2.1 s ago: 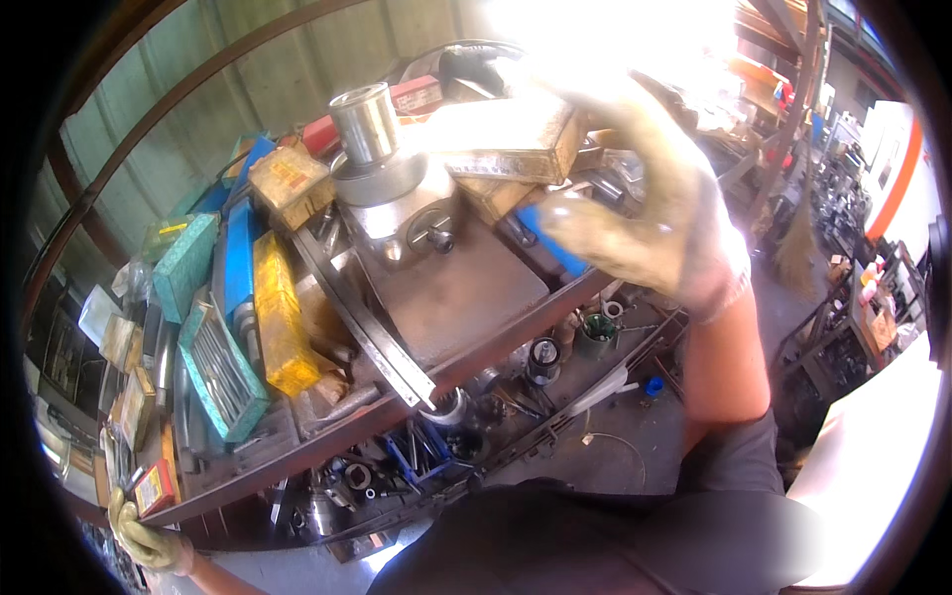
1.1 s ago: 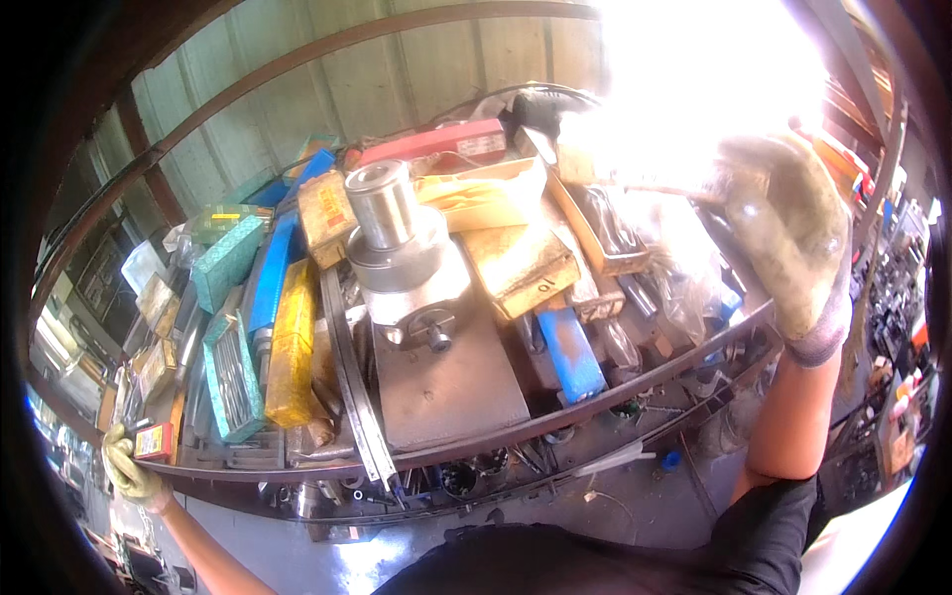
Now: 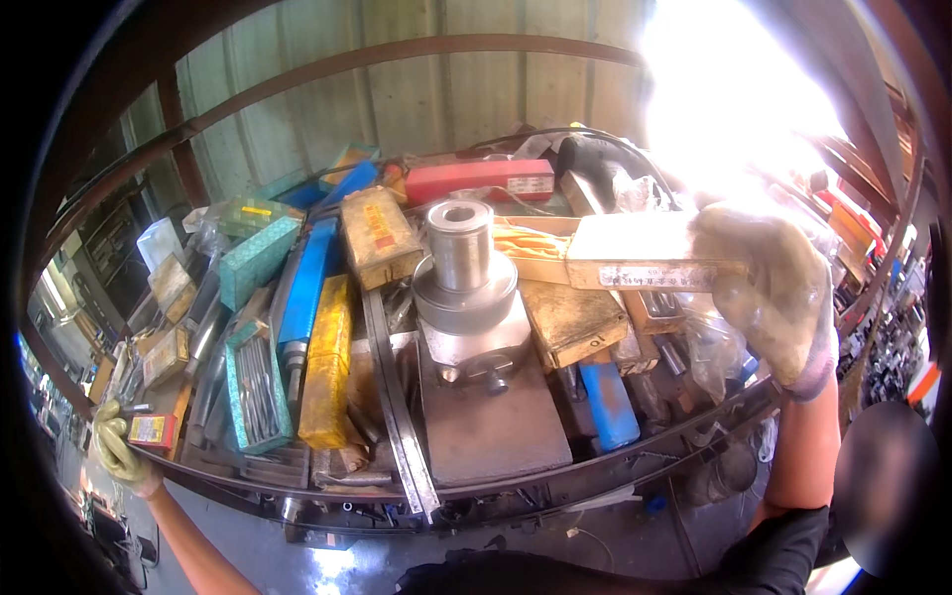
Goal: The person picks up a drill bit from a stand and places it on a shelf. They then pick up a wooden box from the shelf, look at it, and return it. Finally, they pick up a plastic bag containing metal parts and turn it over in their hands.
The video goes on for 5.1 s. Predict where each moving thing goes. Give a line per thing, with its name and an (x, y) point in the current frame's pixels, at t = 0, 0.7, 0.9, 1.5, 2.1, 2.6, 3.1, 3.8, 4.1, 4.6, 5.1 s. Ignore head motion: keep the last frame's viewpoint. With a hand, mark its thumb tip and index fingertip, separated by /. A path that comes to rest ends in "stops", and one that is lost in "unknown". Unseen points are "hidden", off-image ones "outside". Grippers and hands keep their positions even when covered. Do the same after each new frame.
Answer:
pale wooden box with handwritten side label: (643, 253) (591, 246) (593, 245) hidden hidden hidden hidden hidden hidden hidden hidden
flat wooden box with yellow and red label: (165, 357) (165, 357) (165, 357) (165, 357) (165, 357) (165, 357) (163, 361) (155, 380) stops
wooden box with green handwriting: (171, 286) (171, 286) (171, 286) (171, 286) (171, 286) (171, 286) (171, 286) (167, 285) (127, 252) (134, 256) (151, 349)
left hand: (109, 428)/(118, 432) (104, 437)/(120, 439) (111, 427)/(126, 428) (117, 444)/(123, 426) (131, 449)/(125, 425) (142, 451)/(124, 426) (145, 456)/(134, 430) (148, 457)/(132, 427) (149, 459)/(134, 432) (148, 458)/(135, 432) (139, 449)/(131, 423)
right hand: (720, 292)/(715, 215) (647, 284)/(653, 213) (628, 277)/(642, 211) (468, 454)/(440, 309) (305, 461)/(284, 438) (187, 361)/(162, 322) (175, 378)/(175, 336) (174, 311)/(194, 245) (124, 266)/(159, 216) (136, 278)/(159, 200) (197, 433)/(138, 309)

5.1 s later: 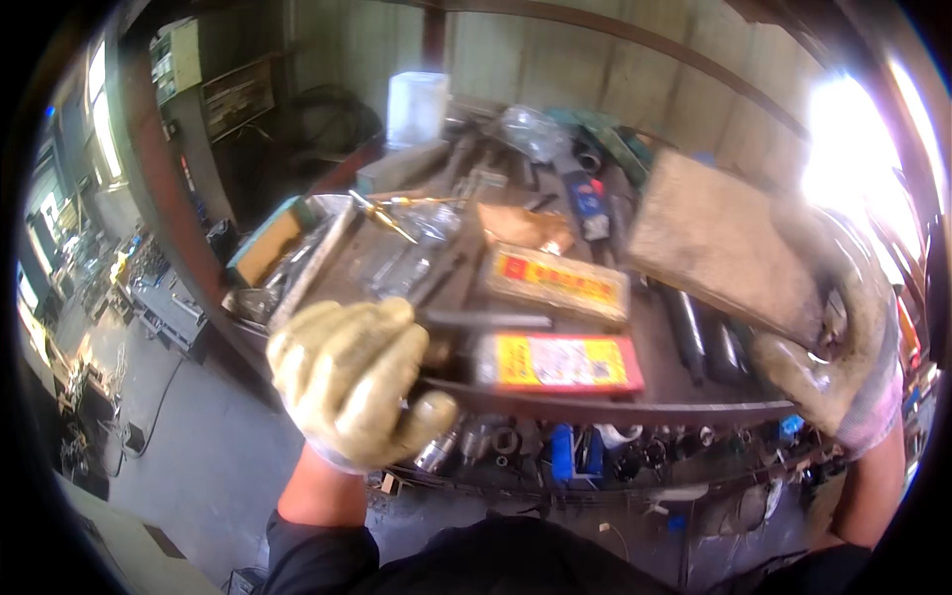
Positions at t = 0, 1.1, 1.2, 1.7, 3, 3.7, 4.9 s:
wooden box with green handwriting: (729, 247) (619, 295) (631, 298) (650, 340) (677, 466) (626, 473) (647, 425)
left hand: (457, 390)/(412, 335) (447, 291)/(410, 183) (463, 303)/(456, 205) (515, 388)/(457, 257) (478, 536)/(411, 386) (533, 558)/(440, 417) (490, 448)/(545, 365)
right hand: (787, 349)/(796, 217) (795, 357)/(757, 324) (789, 351)/(754, 332) (794, 378)/(732, 284) (690, 498)/(812, 327) (727, 417)/(699, 356) (805, 420)/(760, 292)

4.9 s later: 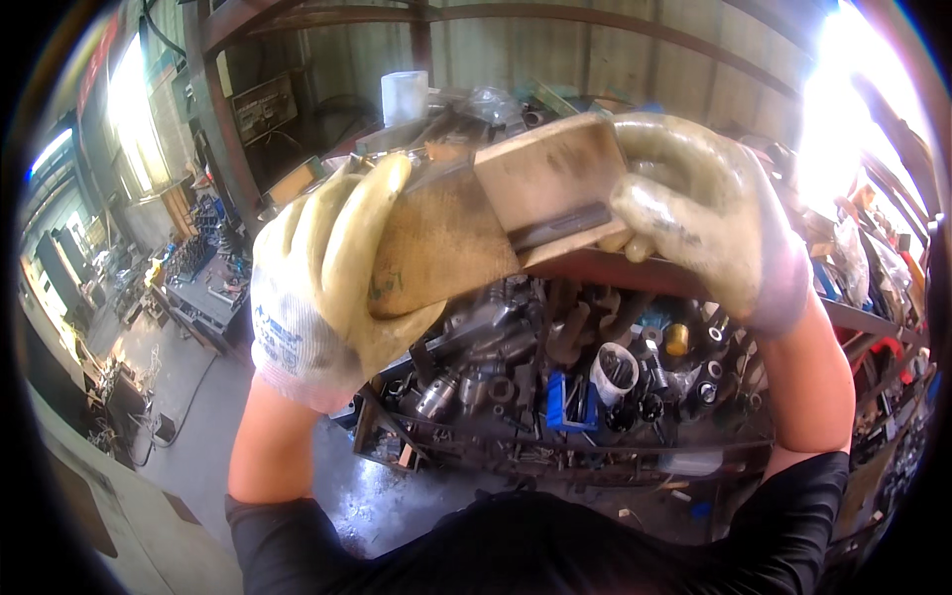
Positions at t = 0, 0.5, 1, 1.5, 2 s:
wooden box with green handwriting: (483, 216) (460, 308) (282, 176) (374, 75) (433, 86)
left hand: (413, 285)/(394, 161) (439, 368)/(408, 239) (287, 234)/(243, 133) (378, 109)/(339, 45) (448, 107)/(404, 85)
right hand: (622, 188)/(604, 140) (520, 388)/(521, 242) (771, 312)/(786, 248) (748, 314)/(758, 266) (753, 296)/(748, 255)

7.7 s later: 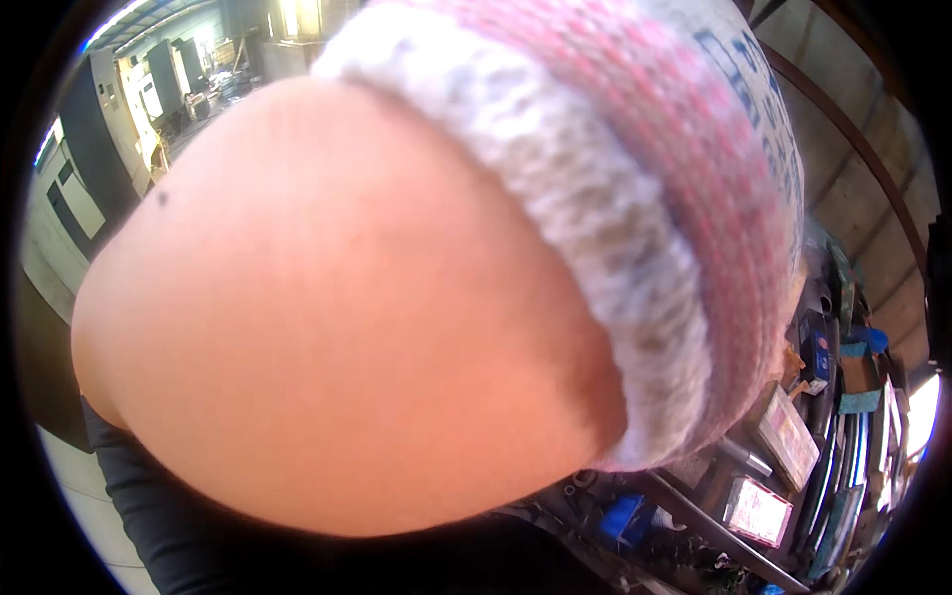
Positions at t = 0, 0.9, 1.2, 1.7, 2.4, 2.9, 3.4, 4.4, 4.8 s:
wooden box with brown paper lining: hidden hidden (878, 429) (878, 429) (878, 429) (878, 429) (878, 429) (871, 428) (887, 480)
sliding wooden lid with yellow and red label: hidden hidden (884, 427) (884, 427) (884, 427) (884, 427) (884, 427) (891, 470) hidden
left hand: (534, 297)/(561, 259) (638, 274)/(638, 232) (581, 198)/(595, 176) (546, 176)/(542, 157) (549, 114)/(575, 100) (735, 2)/(788, 6) unknown

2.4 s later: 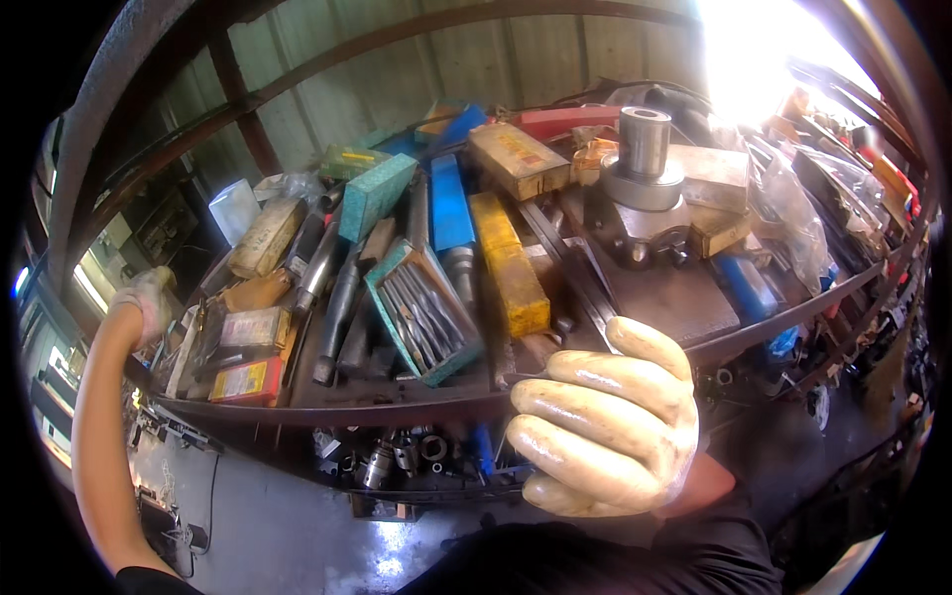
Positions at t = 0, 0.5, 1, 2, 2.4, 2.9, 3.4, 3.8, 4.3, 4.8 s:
wooden box with brown paper lining: (518, 159) (518, 159) (518, 159) (529, 166) (361, 212) (371, 557) (350, 557) (362, 558) (368, 542) (384, 544)
sliding wooden lid with yellow and red label: (518, 149) (518, 149) (518, 149) (424, 177) (356, 203) (367, 559) (349, 560) (359, 559) (412, 529) (465, 519)
steel drill bit: hidden hidden (281, 433) (618, 454) (621, 464) (410, 524) (415, 533) (409, 539) (450, 507) (507, 484)
left hand: (155, 305)/(166, 284) (96, 288)/(103, 251) (162, 453)/(143, 395) (489, 150)/(525, 138) (320, 238)/(379, 150) (349, 566)/(341, 499) (296, 570)/(297, 547) (320, 557)/(329, 557) (325, 540)/(341, 547) (329, 556)/(334, 552)
right hand: (535, 463)/(521, 425) (593, 499)/(596, 459) (637, 541)/(643, 471) (631, 482)/(599, 458) (619, 495)/(592, 487) (398, 558)/(378, 531) (394, 554)/(397, 544) (392, 555)/(397, 546) (436, 522)/(439, 520) (489, 507)/(484, 501)

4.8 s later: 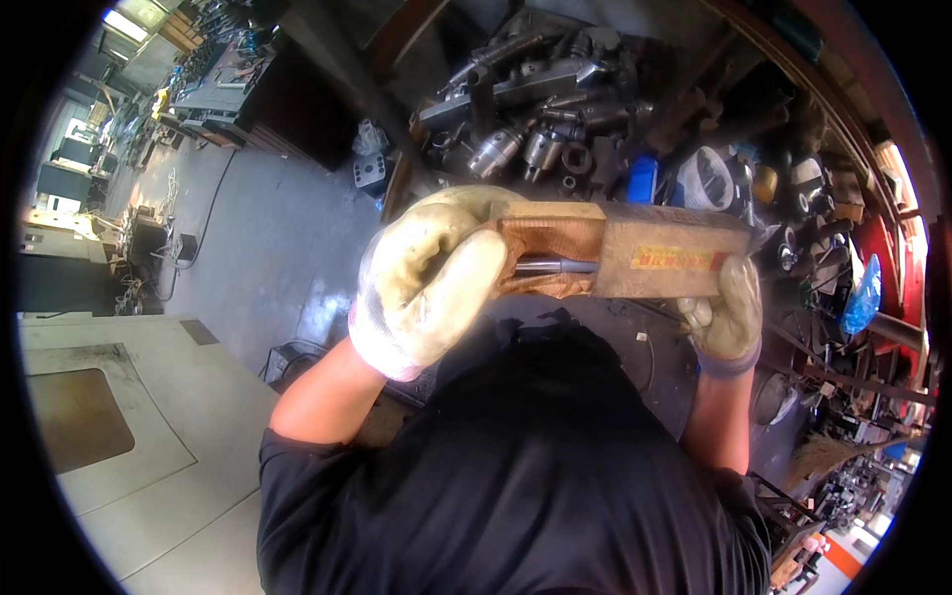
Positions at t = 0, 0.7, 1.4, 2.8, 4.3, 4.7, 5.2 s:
wooden box with brown paper lining: (573, 250) (561, 228) (572, 256) (570, 237) (573, 216) (550, 195) (552, 184)
sliding wooden lid with yellow and red label: (672, 257) (702, 252) (700, 273) (700, 290) hidden hidden hidden
steel drill bit: (760, 241) (780, 258) (777, 278) (778, 332) (689, 192) (685, 184) (648, 171)
left hand: (486, 246)/(493, 240) (486, 236)/(479, 202) (530, 283)/(507, 163) (572, 280)/(493, 140) (530, 213)/(526, 177) (526, 207)/(524, 183) (531, 186)/(525, 163)
right hand: (730, 257)/(697, 246) (721, 292)/(728, 258) (724, 293)/(723, 275) (741, 326)/(737, 283) (660, 216)/(649, 167) (641, 194)/(649, 170) (609, 183)/(624, 157)

